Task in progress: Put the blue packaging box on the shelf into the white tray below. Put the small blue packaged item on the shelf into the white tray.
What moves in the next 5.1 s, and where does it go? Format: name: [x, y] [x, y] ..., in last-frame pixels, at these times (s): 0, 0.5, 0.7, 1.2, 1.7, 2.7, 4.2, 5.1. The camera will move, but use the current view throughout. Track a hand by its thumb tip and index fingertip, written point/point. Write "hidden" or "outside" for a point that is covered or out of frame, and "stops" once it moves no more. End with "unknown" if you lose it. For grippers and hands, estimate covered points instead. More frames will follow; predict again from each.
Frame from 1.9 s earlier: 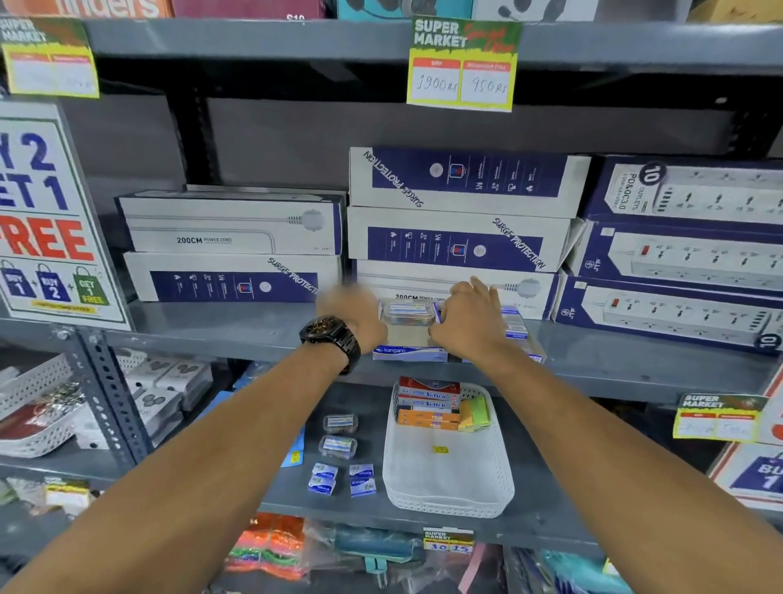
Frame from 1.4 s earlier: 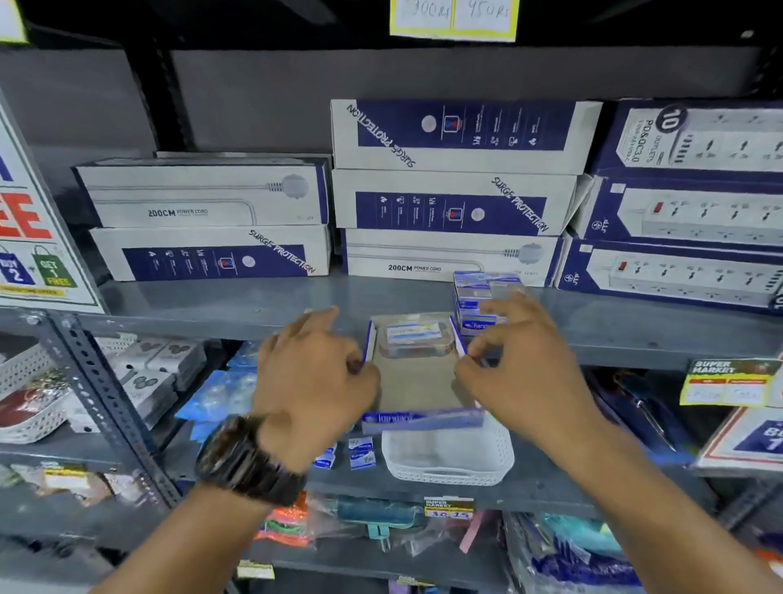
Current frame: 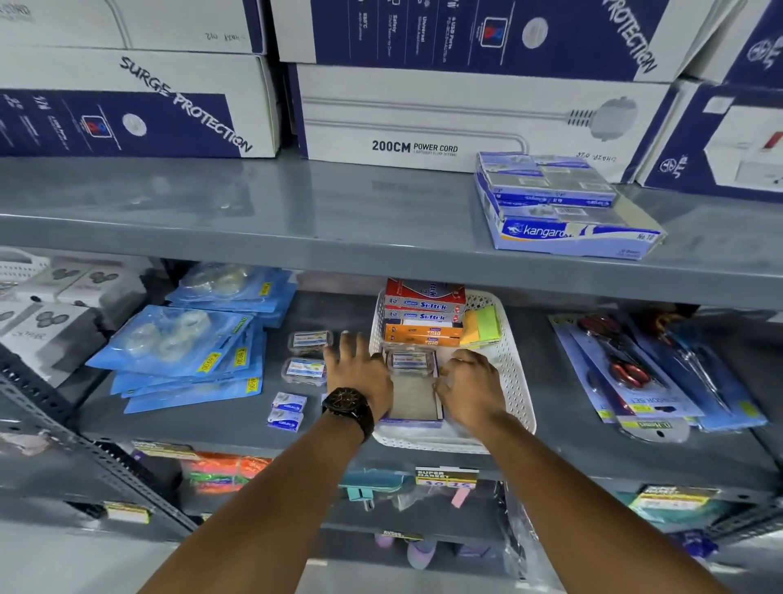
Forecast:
blue Kangaro box full of staple packs: [557, 211] [557, 211] [557, 211] [571, 194] [604, 236] [495, 386] [460, 381] [460, 381]
small blue staple pack: [285, 420] [285, 420] [285, 420] [285, 420] [285, 420] [285, 420] [285, 420] [388, 374]
left hand: [387, 376]/[375, 363] [476, 421]/[452, 345] [578, 271]/[539, 191] [504, 186]/[466, 196] [499, 238]/[486, 275] [457, 403]/[450, 410] [267, 443]/[251, 413] [296, 445]/[292, 423]
right hand: [438, 381]/[445, 377] [545, 410]/[549, 363] [690, 294]/[702, 236] [635, 202]/[644, 229] [684, 248]/[684, 273] [540, 406]/[533, 413] [308, 437]/[314, 410] [399, 393]/[408, 374]

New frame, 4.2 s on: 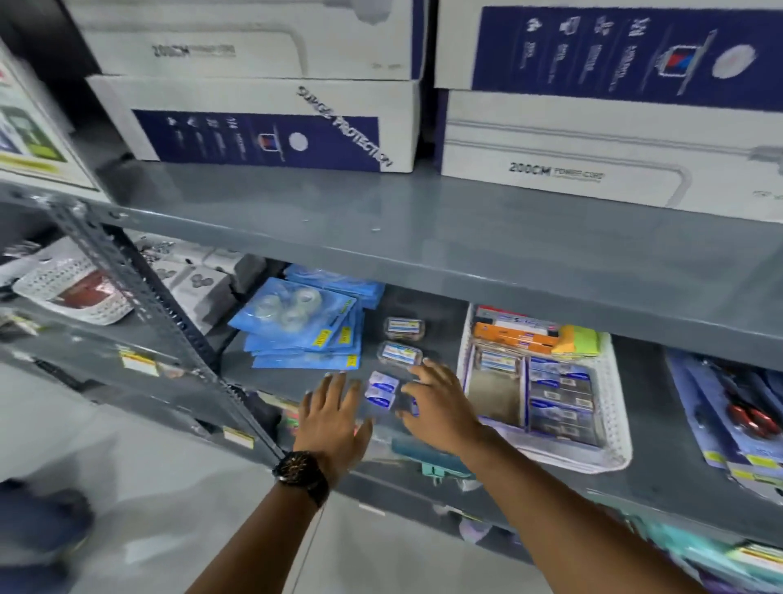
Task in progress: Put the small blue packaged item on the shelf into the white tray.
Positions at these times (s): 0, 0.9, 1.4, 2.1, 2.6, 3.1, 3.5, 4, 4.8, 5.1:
small blue staple pack: [379, 397] [483, 378] [546, 408] [538, 410] [538, 410] hidden hidden hidden hidden hidden
small blue staple pack: [426, 407] [426, 407] [426, 407] [426, 407] [424, 401] [547, 400] [553, 423] [550, 429] hidden hidden
left hand: [371, 419]/[356, 389] [390, 423]/[385, 401] [393, 422]/[392, 399] [393, 421]/[392, 391] stops
right hand: [403, 419]/[408, 396] [491, 396]/[501, 379] [561, 421]/[567, 400] [427, 408]/[429, 392] [428, 412]/[425, 388] [545, 417]/[543, 392] [557, 437]/[555, 414] [553, 439]/[549, 428] [432, 390]/[423, 377] [436, 390]/[426, 378]

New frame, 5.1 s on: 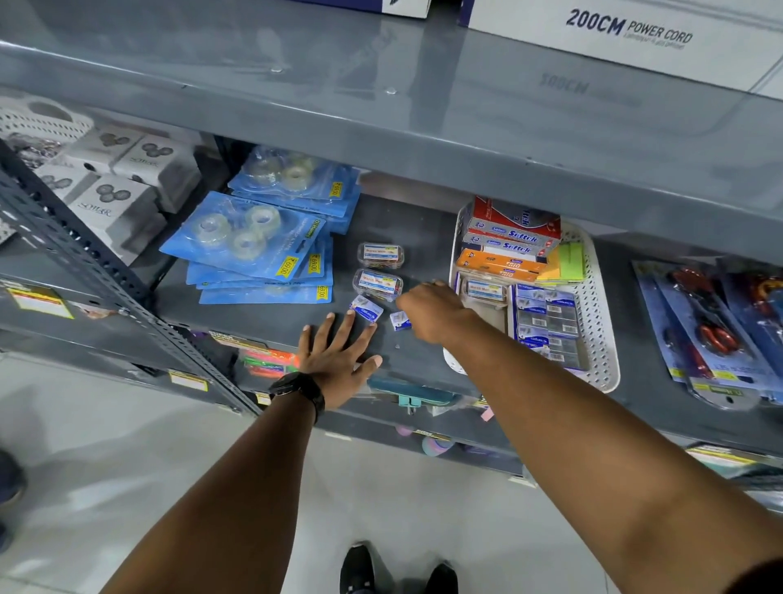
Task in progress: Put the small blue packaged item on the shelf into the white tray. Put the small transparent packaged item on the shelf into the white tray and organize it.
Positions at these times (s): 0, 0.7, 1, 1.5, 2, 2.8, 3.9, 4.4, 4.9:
small blue staple pack: [400, 320] [576, 340] [562, 343] hidden hidden hidden hidden hidden hidden
small blue staple pack: [366, 309] [366, 309] [366, 309] [366, 309] [366, 304] [568, 322] hidden hidden hidden
small clear plastic case: [377, 284] [377, 284] [377, 284] [377, 284] [377, 284] [377, 284] [377, 284] [375, 279] [443, 256]
left hand: [377, 354]/[371, 321] [378, 357]/[372, 320] [379, 356]/[371, 320] [378, 356]/[373, 320] [377, 355]/[372, 321] [397, 346]/[385, 315] [394, 338]/[387, 311] stops
right hand: [422, 323]/[409, 310] [592, 358]/[579, 334] [579, 355]/[566, 336] [501, 311]/[500, 292] [369, 314]/[379, 303] [566, 335]/[566, 313] [474, 305]/[473, 291] [380, 296]/[389, 273] [449, 278]/[458, 248]

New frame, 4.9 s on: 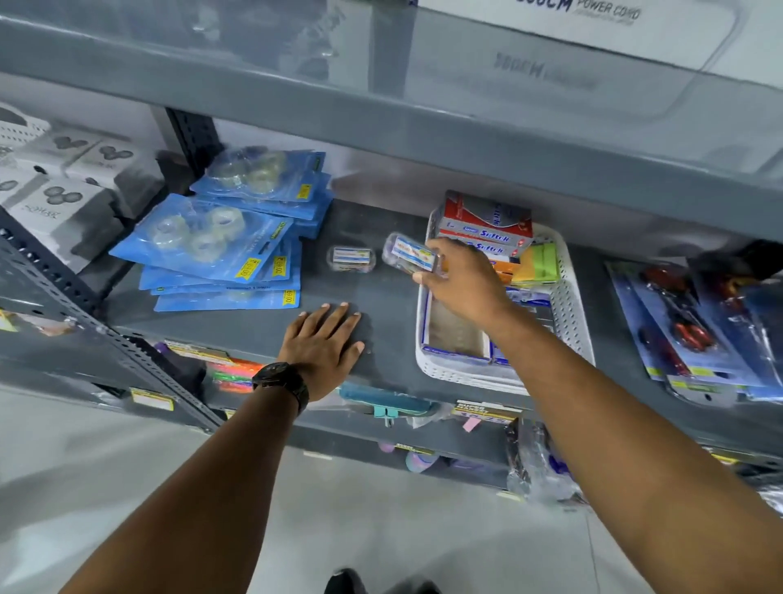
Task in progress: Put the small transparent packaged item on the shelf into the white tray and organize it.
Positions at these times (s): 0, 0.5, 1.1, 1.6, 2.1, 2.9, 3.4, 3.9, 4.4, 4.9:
small clear plastic case: [411, 255] [462, 311] [454, 312] [454, 312] [454, 312] [454, 312] [454, 312] [454, 312] hidden hidden
small clear plastic case: [351, 258] [351, 258] [351, 258] [350, 259] [365, 246] [458, 335] [455, 337] [457, 337] hidden hidden
left hand: [357, 341]/[353, 312] [357, 341]/[352, 313] [357, 341]/[352, 313] [359, 337]/[349, 304] [359, 337]/[350, 304] [359, 336]/[350, 305] [359, 336]/[350, 305] [369, 333]/[362, 305] [471, 352]/[481, 297] [461, 349]/[472, 321]
right hand: [417, 277]/[427, 247] [467, 333]/[475, 305] [457, 310]/[466, 281] [360, 277]/[361, 254] [369, 266]/[370, 234] [462, 353]/[460, 327] [456, 351]/[457, 335] [480, 328]/[475, 305] [505, 380]/[515, 319] [532, 367]/[514, 323]

